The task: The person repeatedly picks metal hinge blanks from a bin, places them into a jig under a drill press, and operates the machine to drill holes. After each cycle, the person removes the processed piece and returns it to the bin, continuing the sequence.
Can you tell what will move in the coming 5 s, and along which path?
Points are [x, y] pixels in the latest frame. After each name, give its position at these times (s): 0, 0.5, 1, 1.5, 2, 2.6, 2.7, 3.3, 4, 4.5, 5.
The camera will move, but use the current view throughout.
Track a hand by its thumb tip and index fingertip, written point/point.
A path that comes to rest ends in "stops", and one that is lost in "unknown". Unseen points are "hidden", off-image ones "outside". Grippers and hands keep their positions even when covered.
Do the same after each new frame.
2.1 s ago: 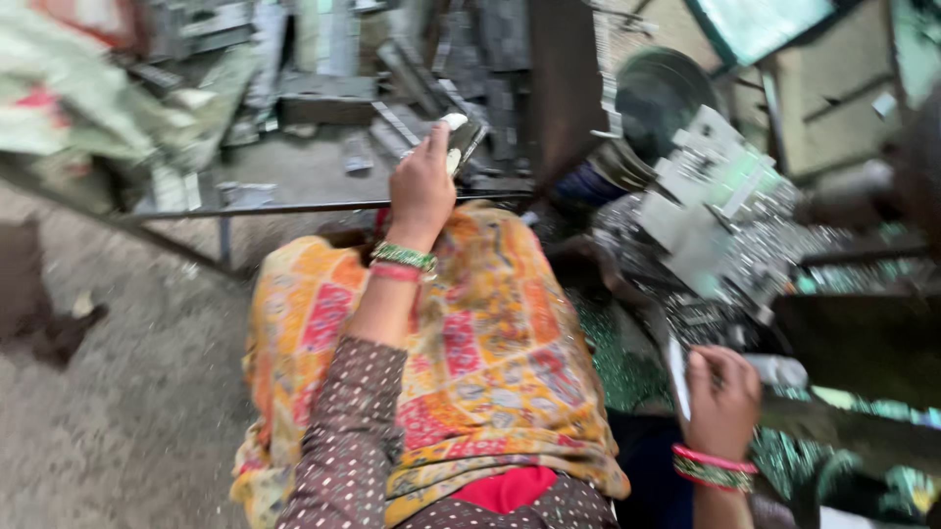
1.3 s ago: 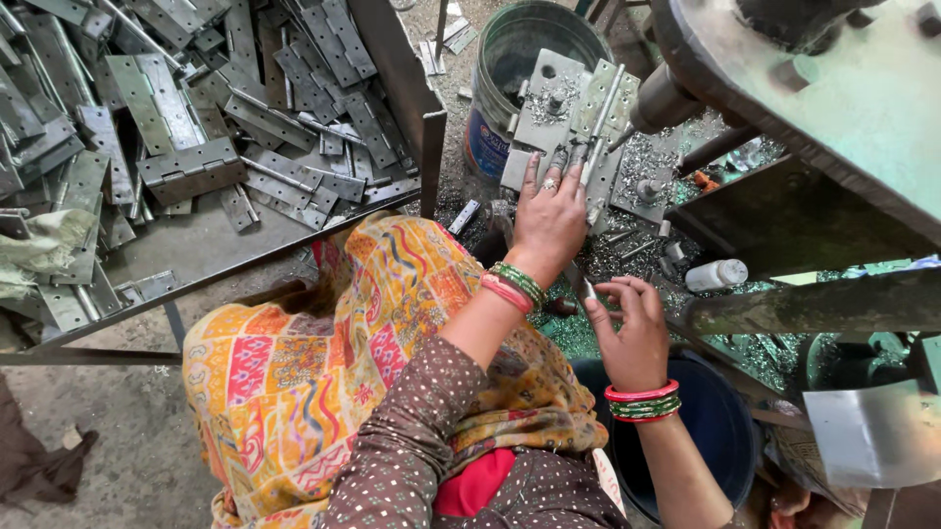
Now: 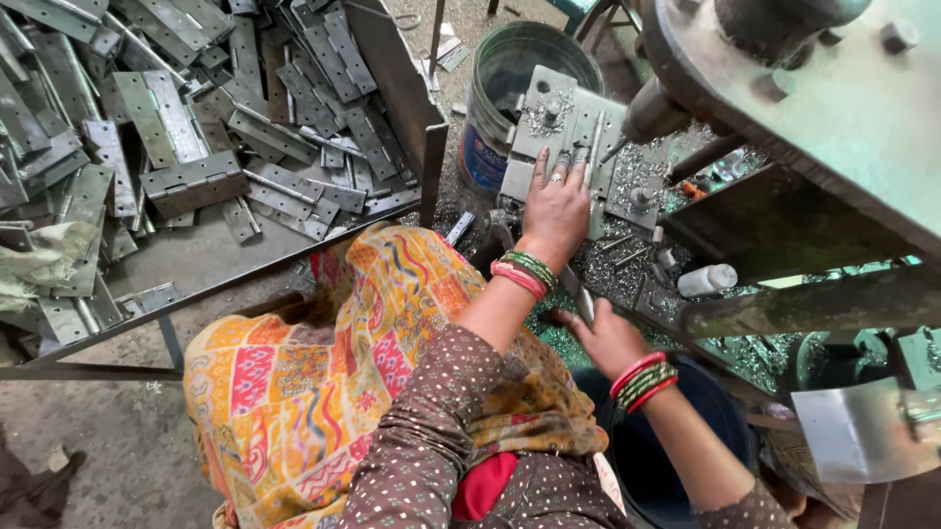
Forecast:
steel hinge: [593, 151] [596, 149] [594, 136] [582, 231] [548, 189] [584, 185] [584, 184] [587, 169] [592, 145] [593, 133] [582, 131]
metal lever handle: [576, 291] [570, 294] [558, 307] [585, 310] [585, 310] [580, 301] [568, 300] [577, 293] [572, 296] [577, 292] [567, 322]
left hand: [578, 198]/[577, 177] [578, 193]/[577, 169] [575, 176]/[573, 164] [574, 266]/[578, 246] [591, 210]/[592, 177] [580, 216]/[572, 188] [576, 211]/[571, 188] [586, 200]/[575, 171] [579, 186]/[582, 160] [577, 179]/[577, 154] [570, 206]/[568, 196]
right hand: [566, 319]/[595, 320] [561, 329]/[591, 327] [552, 340]/[579, 331] [615, 303]/[636, 285] [619, 306]/[634, 288] [598, 309]/[614, 293] [575, 325]/[601, 307] [574, 319]/[597, 318] [561, 334]/[590, 327] [568, 338]/[602, 327] [555, 359]/[581, 347]

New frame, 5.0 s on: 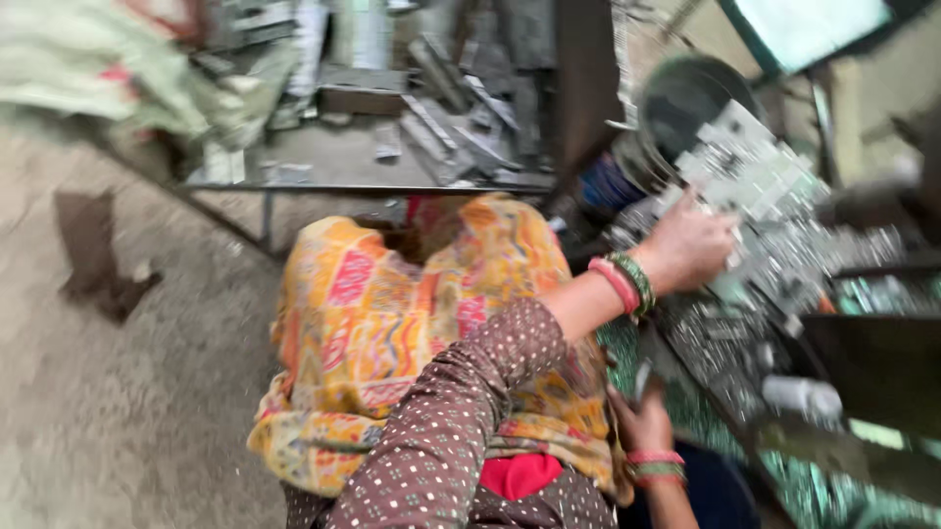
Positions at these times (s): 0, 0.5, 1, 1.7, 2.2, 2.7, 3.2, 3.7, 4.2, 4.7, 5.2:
steel hinge: [767, 184] [767, 184] [767, 184] [767, 184] [767, 184] [767, 184] [767, 184] [767, 184] [767, 184] [772, 164] [775, 163]
steel hinge: [362, 93] [362, 93] [356, 94] [350, 92] [360, 91] [361, 106] [448, 78] [701, 211] [707, 216] [723, 228] [718, 231]
metal lever handle: [644, 360] [670, 320] [674, 323] [670, 316] [672, 313] [666, 315] [666, 303] [675, 320] [674, 316] [665, 321] [636, 332]
sliding steel jig plate: [740, 179] [712, 192] [712, 192] [712, 192] [712, 192] [712, 192] [712, 192] [712, 192] [712, 192] [714, 181] [708, 183]
left hand: [720, 251]/[721, 241] [380, 107]/[363, 75] [396, 95]/[380, 66] [367, 105]/[325, 86] [342, 96]/[298, 101] [353, 103]/[306, 107] [458, 82]/[438, 53] [700, 246]/[715, 223] [683, 208]/[696, 186] [700, 260]/[704, 233] [693, 258]/[704, 231]
right hand: [616, 389]/[646, 390] [679, 376]/[705, 360] [685, 370]/[709, 364] [690, 371]/[715, 363] [691, 370]/[717, 366] [684, 372]/[709, 369] [663, 342]/[684, 338] [655, 352]/[685, 343] [639, 358]/[679, 360] [637, 355]/[677, 352] [613, 365]/[646, 371]

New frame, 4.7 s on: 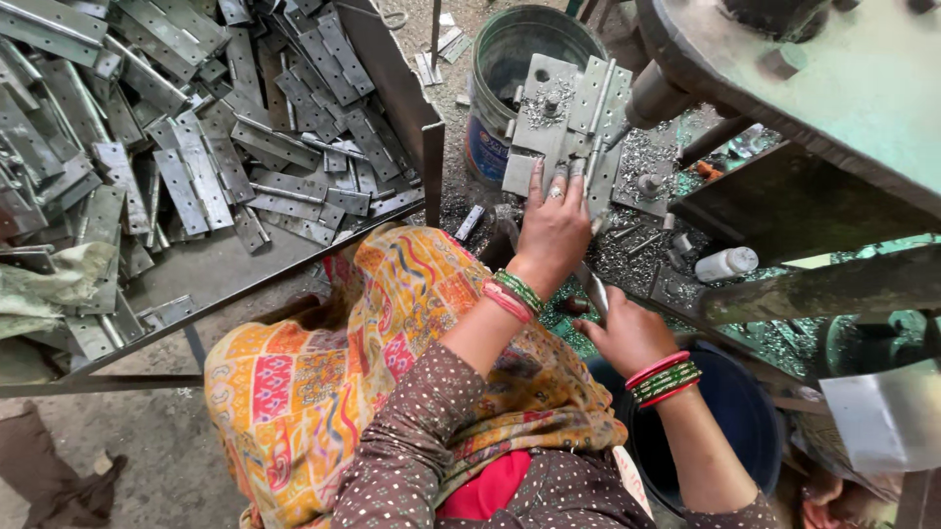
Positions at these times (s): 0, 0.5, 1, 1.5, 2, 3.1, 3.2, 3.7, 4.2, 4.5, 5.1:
steel hinge: [601, 98] [597, 101] [598, 79] hidden hidden hidden hidden hidden hidden hidden hidden
steel hinge: [588, 176] [586, 181] [588, 154] [592, 145] [591, 137] [598, 123] [603, 117] [589, 166] [613, 187] [550, 171] [589, 179]
metal lever handle: [587, 279] [573, 297] [570, 306] [569, 303] [570, 298] [581, 293] [571, 306] [589, 298] stops
left hand: [583, 214]/[575, 188] [576, 215]/[574, 186] [574, 209]/[570, 186] [582, 190]/[579, 171] [581, 187]/[579, 167] [585, 170]/[580, 157] [586, 165]/[581, 155] [580, 233]/[573, 219] [628, 216]/[628, 201] [597, 186]/[597, 175] [578, 209]/[574, 183]
right hand: [579, 322]/[612, 300] [568, 337]/[600, 326] [560, 347]/[584, 336] [566, 335]/[587, 335] [568, 337]/[597, 323] [574, 333]/[606, 326] [565, 347]/[587, 335] [605, 303]/[622, 285] [625, 297]/[643, 283] [625, 296]/[641, 282] [612, 302]/[629, 289]

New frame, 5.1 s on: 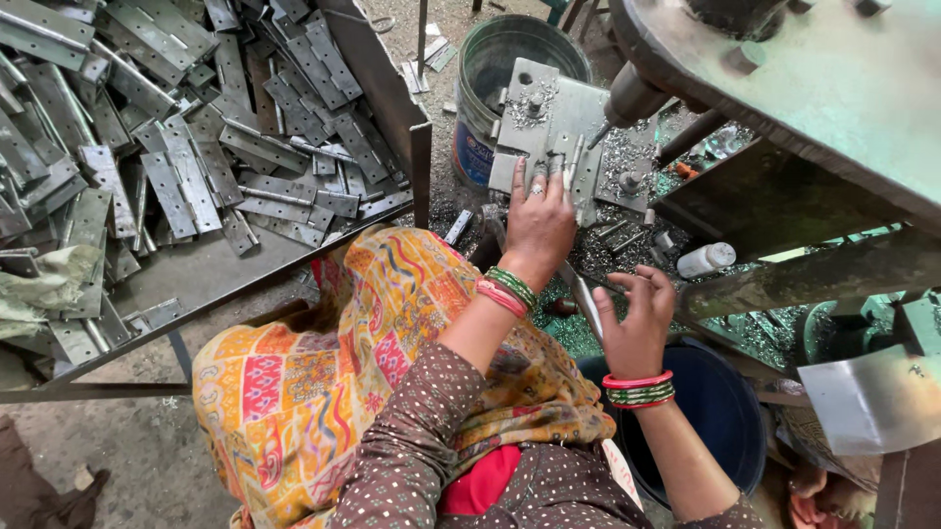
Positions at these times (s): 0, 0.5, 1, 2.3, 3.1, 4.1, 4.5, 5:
steel hinge: [573, 176] [575, 178] [575, 147] [578, 122] [578, 122] [578, 122] [584, 98] [577, 100]
steel hinge: [181, 185] [181, 185] [181, 185] [181, 185] [178, 202] [563, 190] [571, 172] [567, 173]
metal lever handle: [579, 291] [563, 298] [562, 299] [571, 309] [573, 278] [572, 281] [571, 277] [561, 289]
left hand: [564, 205]/[559, 180] [565, 204]/[558, 180] [562, 200]/[554, 173] [555, 207]/[552, 195] [183, 236]/[155, 237] [566, 244]/[569, 229] [556, 223]/[553, 199] [562, 227]/[554, 200]
right hand: [598, 294]/[614, 280] [560, 332]/[585, 322] [558, 331]/[573, 329] [567, 340]/[592, 323] [615, 310]/[630, 297] [576, 306]/[587, 286] [565, 323]/[591, 282] [557, 333]/[581, 310]

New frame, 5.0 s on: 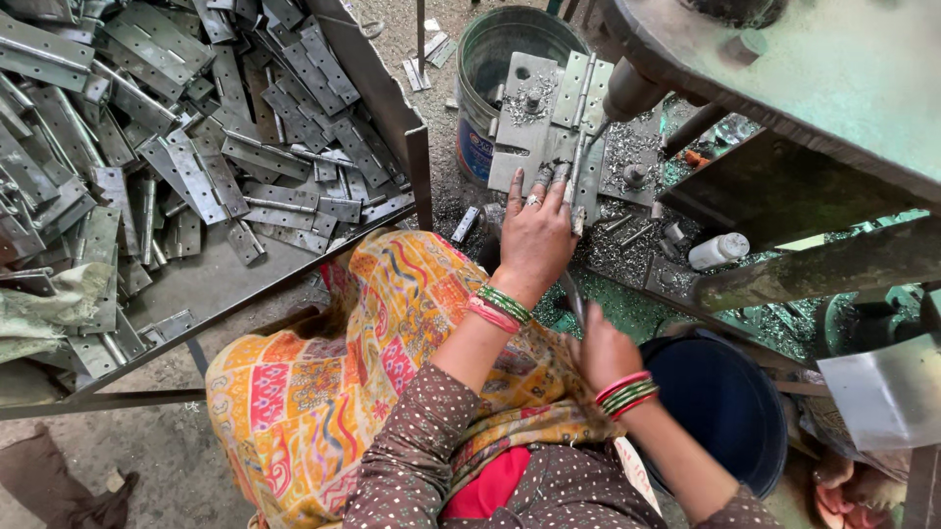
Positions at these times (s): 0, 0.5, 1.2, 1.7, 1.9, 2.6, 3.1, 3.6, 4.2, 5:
steel hinge: [573, 172] [576, 155] [579, 133] [587, 109] [590, 103] [585, 185] [582, 193] [608, 199] [551, 182] [577, 180]
metal lever handle: [570, 291] [582, 281] [575, 288] [580, 274] [566, 296] [599, 289] [595, 295] [591, 297] [583, 289] [577, 290]
left hand: [569, 229]/[560, 201] [566, 198]/[565, 176] [571, 183]/[567, 169] [576, 167]/[567, 155] [577, 155]/[568, 145] [570, 239]/[572, 216] [565, 231]/[565, 215] [607, 215]/[599, 203] [567, 214]/[540, 169] [565, 210]/[560, 183]
right hand: [567, 337]/[592, 311] [572, 327]/[606, 316] [565, 328]/[598, 317] [572, 321]/[607, 313] [559, 335]/[584, 328] [614, 284]/[627, 269] [610, 291]/[621, 277] [611, 299]/[625, 282] [606, 300]/[614, 288] [566, 325]/[599, 310]

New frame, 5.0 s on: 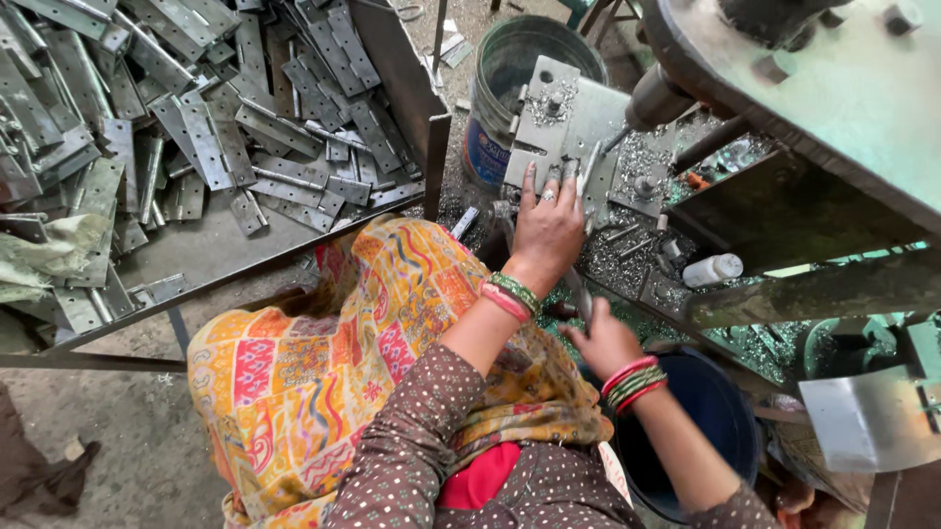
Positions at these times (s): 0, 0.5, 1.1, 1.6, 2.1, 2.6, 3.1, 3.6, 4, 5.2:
steel hinge: [587, 181] [582, 174] [585, 146] [590, 141] [600, 115] [594, 120] stops
steel hinge: [193, 141] [193, 141] [193, 141] [193, 141] [193, 141] [193, 141] [193, 141] [201, 188] [200, 184] [591, 178]
metal lever handle: [576, 289] [564, 299] [563, 295] [559, 303] [574, 292] [587, 273] [580, 265] [596, 260] [581, 263] [598, 272]
left hand: [575, 207]/[571, 181] [570, 208]/[568, 183] [573, 199]/[568, 173] [576, 188]/[573, 166] [587, 163]/[579, 150] [515, 195]/[511, 179] [260, 195]/[211, 187] [225, 190]/[205, 192] [218, 200]/[208, 188] [588, 232]/[597, 192]
right hand: [563, 322]/[596, 311] [557, 334]/[583, 326] [555, 334]/[576, 330] [553, 344]/[571, 334] [564, 330]/[587, 322] [609, 314]/[624, 300] [635, 297]/[644, 298] [655, 289]/[660, 295] [634, 289]/[639, 293] [594, 296]/[612, 277]

